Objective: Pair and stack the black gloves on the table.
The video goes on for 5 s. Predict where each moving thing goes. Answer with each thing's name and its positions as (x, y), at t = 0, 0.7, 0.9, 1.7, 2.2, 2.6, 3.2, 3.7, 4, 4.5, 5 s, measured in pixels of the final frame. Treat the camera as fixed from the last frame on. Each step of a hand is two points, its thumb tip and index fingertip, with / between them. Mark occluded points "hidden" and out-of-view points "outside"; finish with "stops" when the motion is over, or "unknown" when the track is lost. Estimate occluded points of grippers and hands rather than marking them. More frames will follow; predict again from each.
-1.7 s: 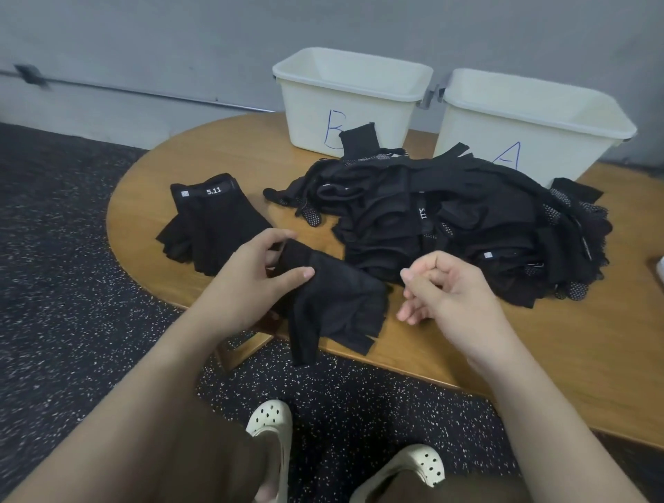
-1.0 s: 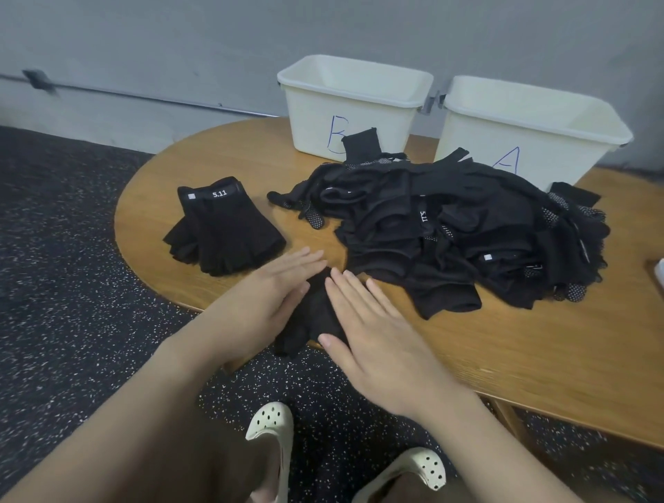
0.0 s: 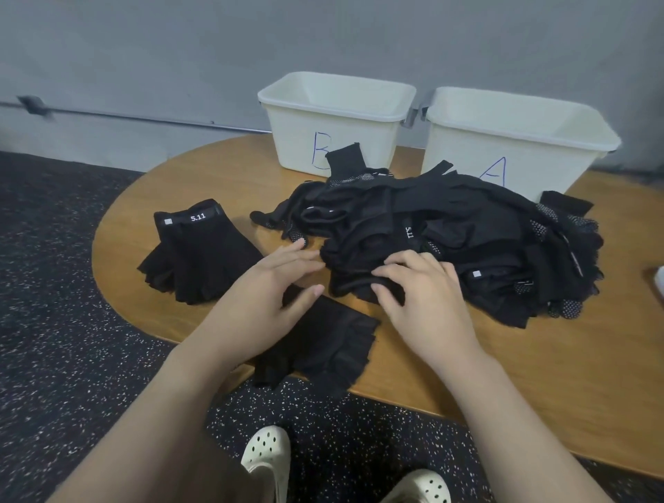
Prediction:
black fingerless glove with 5.11 label: (365, 285) (372, 259) (357, 249) (320, 305) (307, 320) (302, 326) (304, 333) (308, 331) (297, 328) (301, 321) (297, 323)
left hand: (321, 287)/(326, 260) (336, 249)/(340, 242) (304, 233)/(316, 235) (282, 279)/(282, 281) (264, 282)/(262, 299) (257, 284)/(262, 294) (256, 291)/(263, 296) (262, 289)/(266, 301) (273, 296)/(268, 301) (271, 296)/(263, 296) (271, 293)/(261, 298)
right hand: (376, 287)/(375, 276) (373, 270)/(379, 245) (398, 251)/(392, 248) (361, 274)/(355, 279) (343, 314)/(349, 329) (341, 319)/(351, 336) (348, 324)/(367, 338) (359, 309)/(372, 287) (274, 359)/(286, 303) (314, 371)/(283, 352) (280, 385)/(275, 365)

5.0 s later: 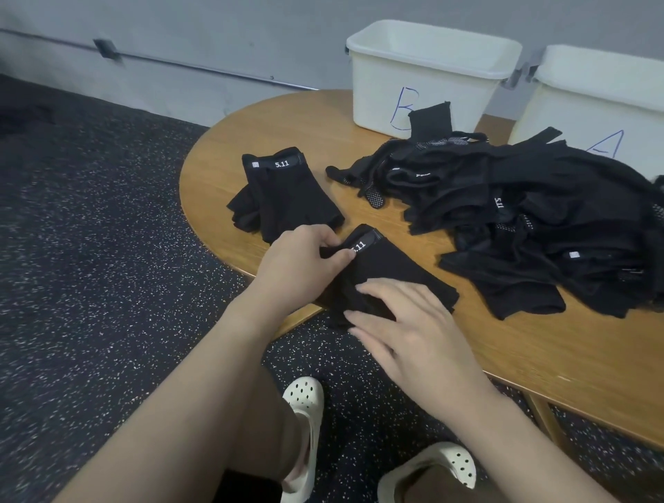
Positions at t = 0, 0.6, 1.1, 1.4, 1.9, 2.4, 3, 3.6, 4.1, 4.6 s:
black fingerless glove: hidden hidden hidden hidden (387, 310) (366, 254) (261, 164) (254, 176) hidden hidden
black fingerless glove with 5.11 label: (384, 275) (388, 287) (388, 287) (391, 286) (397, 300) (376, 253) (290, 174) (284, 189) (276, 204) (276, 195)
left hand: (351, 246)/(339, 250) (374, 259)/(395, 244) (376, 263)/(391, 238) (366, 254)/(354, 244) (380, 280)/(364, 258) (358, 239)/(366, 228) (268, 190)/(258, 180) (262, 193)/(248, 183) (243, 197)/(246, 199) (229, 204)/(231, 195)
right hand: (359, 332)/(353, 314) (391, 312)/(391, 265) (394, 341)/(410, 295) (387, 325)/(405, 298) (379, 265)/(396, 239) (391, 212)/(387, 201) (301, 131)/(298, 137) (286, 143)/(303, 135) (251, 186)/(240, 162) (269, 174)/(258, 141)

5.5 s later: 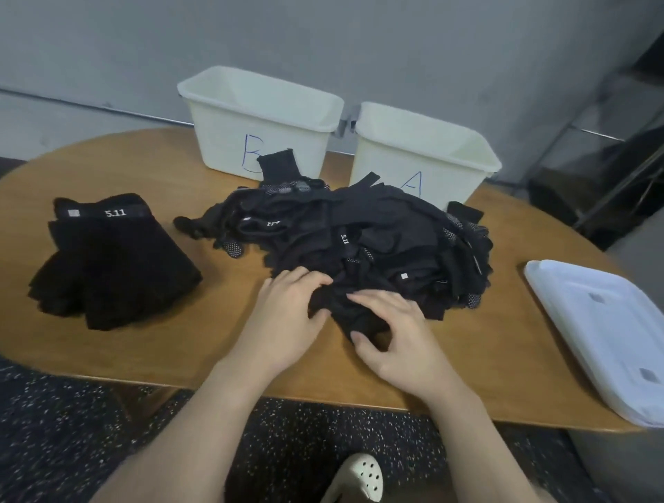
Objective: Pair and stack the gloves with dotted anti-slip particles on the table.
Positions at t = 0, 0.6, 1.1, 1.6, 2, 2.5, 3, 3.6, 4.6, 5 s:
black fingerless glove: (348, 308) (362, 303) (348, 320) (286, 343) (278, 338) (271, 347) (290, 353) (299, 346) (243, 324) (243, 324)
black glove with white grip dots: hidden hidden hidden hidden hidden hidden hidden (341, 210) (307, 178) (332, 168)
left hand: (328, 307)/(332, 277) (326, 287)/(334, 290) (313, 302)/(318, 305) (224, 312)/(235, 319) (229, 326)/(224, 310) (255, 332)/(248, 323) (279, 356)/(283, 325) (264, 338)/(286, 304) (261, 322)/(272, 295) (271, 320)/(281, 290)
right hand: (354, 334)/(346, 296) (368, 321)/(361, 295) (347, 345)/(349, 322) (310, 394)/(302, 355) (279, 386)/(288, 355) (285, 358)/(271, 321) (289, 367)/(294, 326) (332, 342)/(314, 318) (316, 149)/(305, 148) (355, 110)/(351, 122)

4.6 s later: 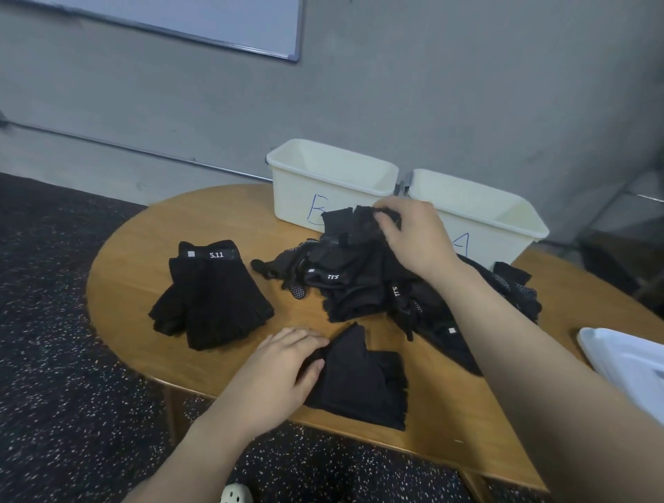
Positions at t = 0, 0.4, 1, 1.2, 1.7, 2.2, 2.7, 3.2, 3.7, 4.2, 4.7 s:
black glove with white grip dots: (371, 236) (398, 232) (423, 364) (411, 388) (421, 412) (416, 408) (423, 409) (401, 400) stops
black glove with white grip dots: (338, 236) (338, 236) (338, 236) (338, 236) (338, 236) (338, 236) (338, 236) (338, 236) (338, 236) (343, 244) (355, 241)
left hand: (323, 358)/(332, 334) (333, 357)/(343, 330) (409, 342)/(397, 300) (405, 334)/(403, 349) (401, 350)/(392, 376) (390, 368)/(387, 361) (419, 400)/(412, 358) (398, 383)/(397, 346) (340, 348)/(350, 330) (333, 345)/(345, 320) (335, 330)/(343, 309)
right hand: (380, 213)/(371, 211) (420, 188)/(417, 198) (441, 305)/(437, 324) (434, 335)/(432, 355) (445, 371)/(438, 389) (430, 362)/(429, 375) (432, 373)/(431, 343) (411, 395)/(407, 349) (398, 355)/(395, 338) (346, 251)/(347, 243) (365, 214)/(363, 219)

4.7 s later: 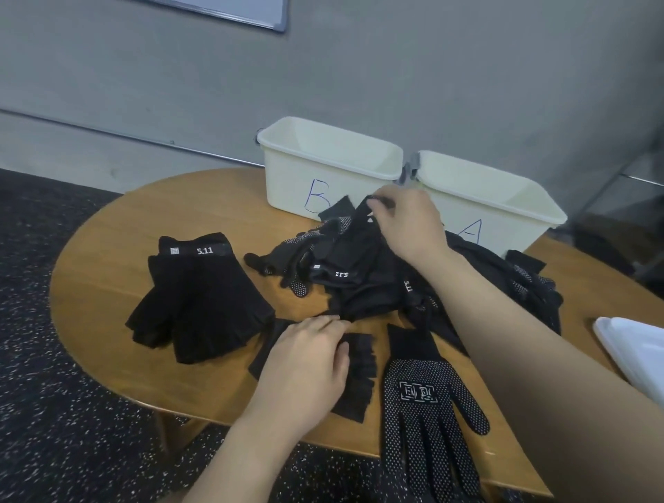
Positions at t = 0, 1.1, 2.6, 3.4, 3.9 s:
black glove with white grip dots: (358, 230) (412, 337) (441, 413) (454, 415) (470, 424)
left hand: (346, 334)/(353, 309) (380, 326)/(380, 330) (423, 360)/(440, 361) (445, 366)/(457, 353) (451, 363)/(449, 362)
right hand: (374, 200)/(371, 206) (509, 336)/(502, 348) (475, 416)/(445, 380) (472, 348)/(447, 374) (479, 359)/(466, 369)

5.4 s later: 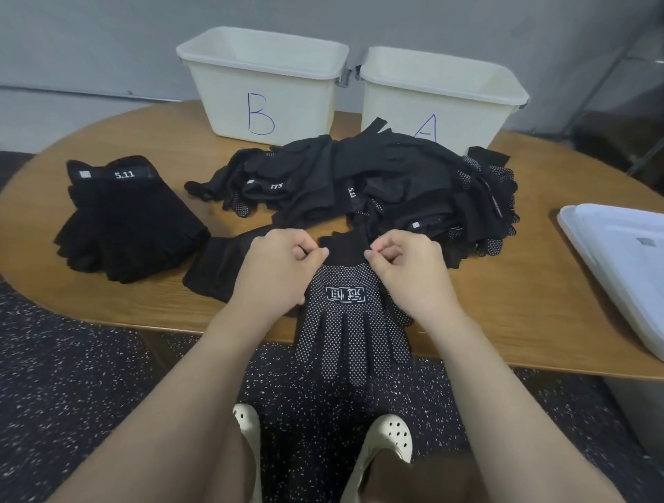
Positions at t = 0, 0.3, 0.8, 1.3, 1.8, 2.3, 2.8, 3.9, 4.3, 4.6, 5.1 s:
black glove with white grip dots: (347, 303) (354, 303) (373, 311) (368, 301) stops
black fingerless glove: hidden hidden hidden hidden hidden hidden (280, 153) (235, 156) (242, 103) (270, 112) (332, 222)
left hand: (325, 244)/(321, 262) (333, 252)/(323, 259) (379, 297)/(378, 265) (375, 293)/(368, 243) (373, 273)/(365, 245) (365, 272)/(363, 232) (277, 260)/(273, 218) (258, 251)/(263, 215) (263, 250)/(269, 218) (258, 226)/(273, 211) (321, 218)/(276, 160)
right hand: (367, 250)/(368, 254) (375, 257)/(377, 257) (386, 265)/(387, 260) (380, 285)/(379, 249) (380, 293)/(382, 252) (372, 292)/(373, 249) (368, 257)/(368, 247) (239, 128)/(234, 135) (250, 25)/(239, 40) (287, 3)/(274, 22) (367, 170)/(356, 189)

